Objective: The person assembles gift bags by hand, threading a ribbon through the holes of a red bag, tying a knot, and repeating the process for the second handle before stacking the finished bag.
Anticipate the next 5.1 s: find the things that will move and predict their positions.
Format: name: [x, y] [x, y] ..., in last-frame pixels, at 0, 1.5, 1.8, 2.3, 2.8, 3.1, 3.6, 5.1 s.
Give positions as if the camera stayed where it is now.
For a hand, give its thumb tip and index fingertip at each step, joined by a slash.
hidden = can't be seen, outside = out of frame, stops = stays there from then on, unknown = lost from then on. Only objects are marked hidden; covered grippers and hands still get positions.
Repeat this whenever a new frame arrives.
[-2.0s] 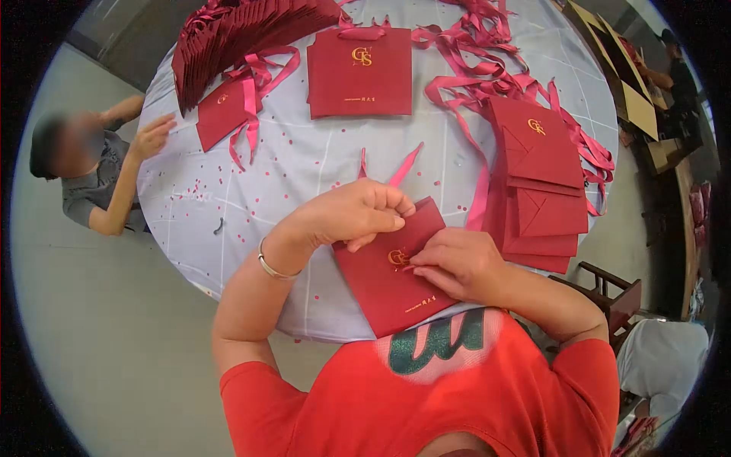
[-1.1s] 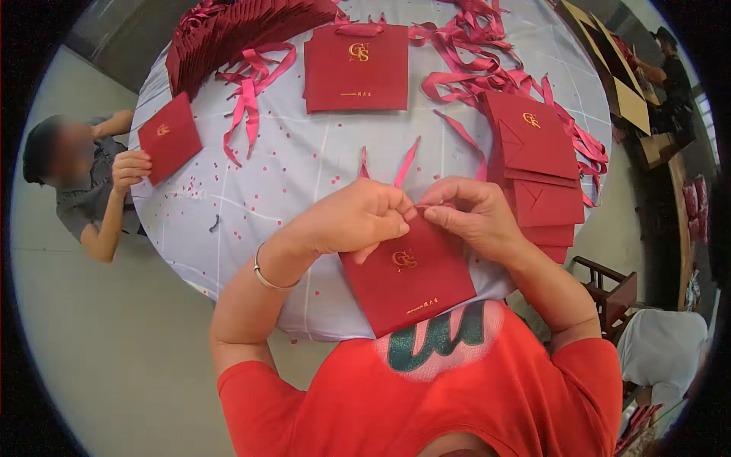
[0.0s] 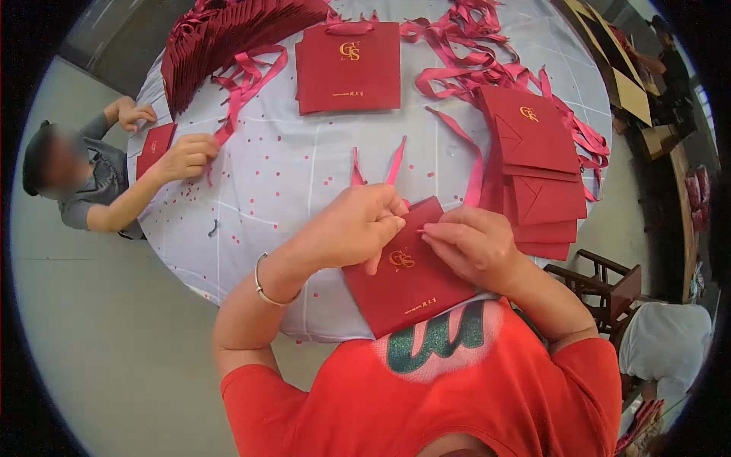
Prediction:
red gift bag with gold logo: [408, 270] [406, 279] [405, 283] [420, 280] [414, 280] stops
pink satin ribbon: [474, 183] [473, 178] [460, 155] [474, 234] [449, 202] [424, 191] [417, 196] [420, 209]
left hand: [400, 223]/[398, 220] [396, 229]/[404, 222] [401, 231]/[403, 222] [419, 238]/[406, 224] [413, 228]/[402, 220] stops
right hand: [431, 238]/[433, 230] [421, 236]/[417, 228] [420, 217]/[418, 208] [417, 227]/[411, 223] [385, 154]/[386, 141] [368, 145]/[369, 133] [414, 178]/[439, 173] [403, 192]/[426, 194]

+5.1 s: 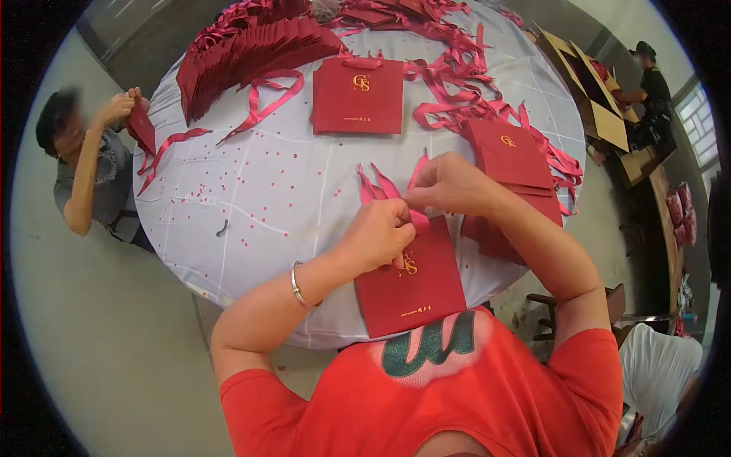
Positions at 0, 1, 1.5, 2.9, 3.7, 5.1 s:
red gift bag with gold logo: [410, 280] [411, 282] [409, 276] [419, 267] [415, 266] [414, 270]
pink satin ribbon: [418, 215] [409, 210] [452, 201] [441, 230] [421, 230] [408, 232]
left hand: [408, 230]/[407, 231] [403, 233]/[403, 242] [405, 231]/[409, 224] [381, 238]/[388, 238] [392, 233]/[383, 239] [389, 235]/[384, 237]
right hand: [405, 199]/[423, 203] [412, 213]/[415, 205] [481, 174]/[479, 172] [433, 215]/[434, 206] [419, 240]/[423, 230] [410, 238]/[413, 229]

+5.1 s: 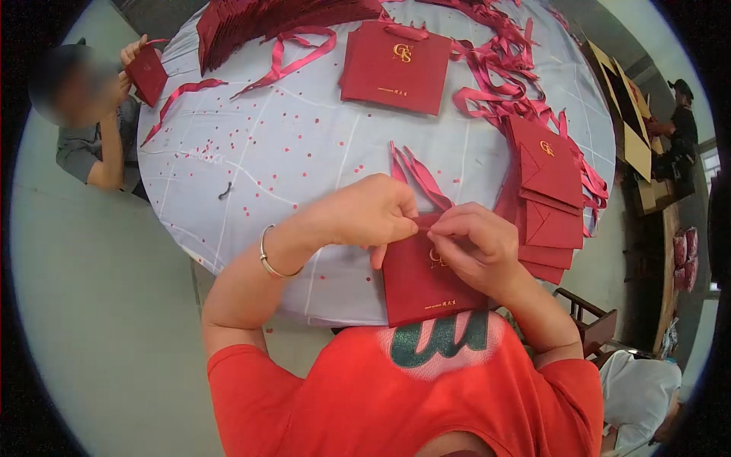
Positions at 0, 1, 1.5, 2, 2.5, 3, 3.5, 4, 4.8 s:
red gift bag with gold logo: [432, 272] [423, 284] [446, 273] [455, 270] [450, 274] stops
pink satin ribbon: [434, 231] [440, 227] [442, 225] [462, 224] [462, 208] [464, 230] [445, 204] [444, 204] [458, 217]
left hand: [412, 228]/[406, 229] [400, 222]/[409, 226] [406, 231]/[412, 223] [417, 241]/[416, 222] [420, 238]/[412, 219] [419, 235]/[416, 216] [419, 231]/[425, 211] [418, 233]/[415, 215] [416, 234]/[414, 214]
right hand: [435, 237]/[441, 229] [420, 240]/[425, 236] [427, 213]/[420, 207] [435, 221]/[421, 211] [480, 206]/[484, 183] [482, 235]/[469, 215] [465, 210]/[457, 191] [468, 214]/[468, 184] [480, 214]/[484, 204]

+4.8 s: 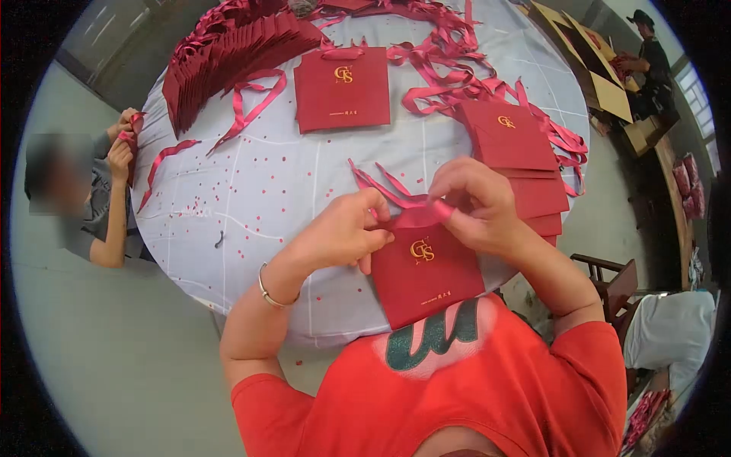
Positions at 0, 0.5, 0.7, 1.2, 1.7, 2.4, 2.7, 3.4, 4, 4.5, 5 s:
red gift bag with gold logo: [427, 265] [427, 266] [428, 266] [428, 268] [430, 269] [422, 265] [424, 266] [353, 77] [351, 106] stops
pink satin ribbon: [425, 214] [420, 261] [420, 261] [422, 263] [418, 242] [409, 225] [411, 230] [344, 31] [339, 70] stops
red gift bag with gold logo: [511, 137] [511, 137] [511, 137] [511, 137] [511, 137] [511, 137] [511, 137] [511, 137] [511, 137] [514, 142] [400, 236]
left hand: [388, 239]/[383, 222] [375, 238]/[384, 224] [379, 239]/[382, 227] [383, 244]/[378, 231] [386, 245]/[380, 234] [359, 215]/[346, 233] [382, 215]/[361, 227] [278, 131]/[282, 126] [342, 178]/[329, 148] [346, 177]/[332, 147] [378, 194]/[380, 178]
right hand: [441, 205]/[439, 195] [413, 183]/[416, 189] [395, 215]/[392, 210] [389, 235]/[372, 234] [377, 189]/[376, 168] [429, 203]/[444, 192] [425, 214]/[434, 206] [368, 20]/[363, 13] [420, 65]/[423, 51] [522, 185]/[517, 128] [426, 294]/[394, 257]

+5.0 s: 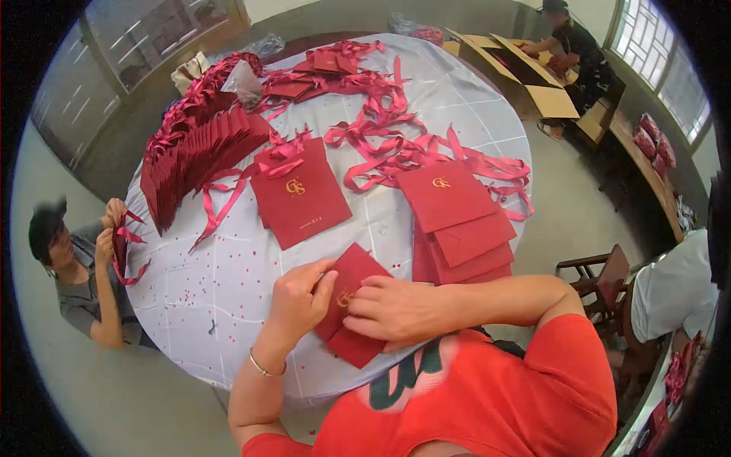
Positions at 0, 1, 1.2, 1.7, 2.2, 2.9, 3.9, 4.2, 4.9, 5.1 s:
red gift bag with gold logo: [354, 304] [357, 326] [350, 325] [336, 332] [326, 338] [330, 343] [333, 343] [334, 336] [333, 337] [337, 341]
pink satin ribbon: [491, 169] [459, 147] [463, 153] [379, 209] [395, 223] [392, 229] [392, 229] [397, 224] [386, 234] [380, 240]
left hand: [328, 274]/[327, 261] [339, 287]/[336, 286] [338, 290]/[337, 289] [333, 289]/[339, 285] [335, 307]/[347, 294] [339, 322]/[345, 311] [350, 309]/[343, 311] [338, 297]/[340, 302] stops
right hand: [388, 347]/[350, 322] [448, 129]/[461, 132] [450, 125]/[460, 129] [381, 239]/[375, 234] [358, 285]/[354, 281] [353, 295]/[352, 292] [357, 290]/[357, 283] [375, 282]/[373, 274] [358, 303]/[357, 297] [349, 305]/[351, 297]

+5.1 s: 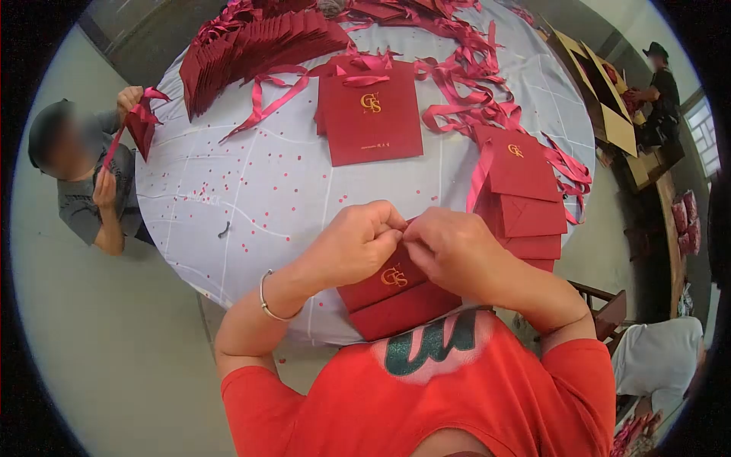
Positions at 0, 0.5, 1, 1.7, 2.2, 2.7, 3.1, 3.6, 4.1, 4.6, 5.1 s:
red gift bag with gold logo: [397, 286] [408, 290] [411, 289] [410, 285] [408, 284] [404, 280] [404, 279] [403, 281] [402, 282] [416, 273] [418, 274]
pink satin ribbon: [476, 186] [458, 242] [468, 243] [466, 222] [444, 233] [487, 229] [497, 213] [469, 223] [420, 234] [421, 217] [402, 215]
left hand: [394, 236]/[401, 236] [405, 248]/[399, 240] [407, 252]/[401, 242] [405, 245]/[401, 236] [409, 239]/[412, 230] [401, 234]/[399, 230] [401, 234]/[399, 231] [400, 232]/[397, 226] [375, 236]/[387, 231] [369, 245]/[386, 237] [378, 243]/[387, 242]
right hand: [411, 246]/[416, 238] [415, 210]/[410, 208] [418, 238]/[399, 225] [407, 170]/[410, 155] [460, 241]/[453, 219] [540, 242]/[532, 221] [556, 261]/[539, 201] [499, 154]/[482, 146] [422, 232]/[420, 226] [437, 217]/[439, 213] [418, 229]/[412, 216]

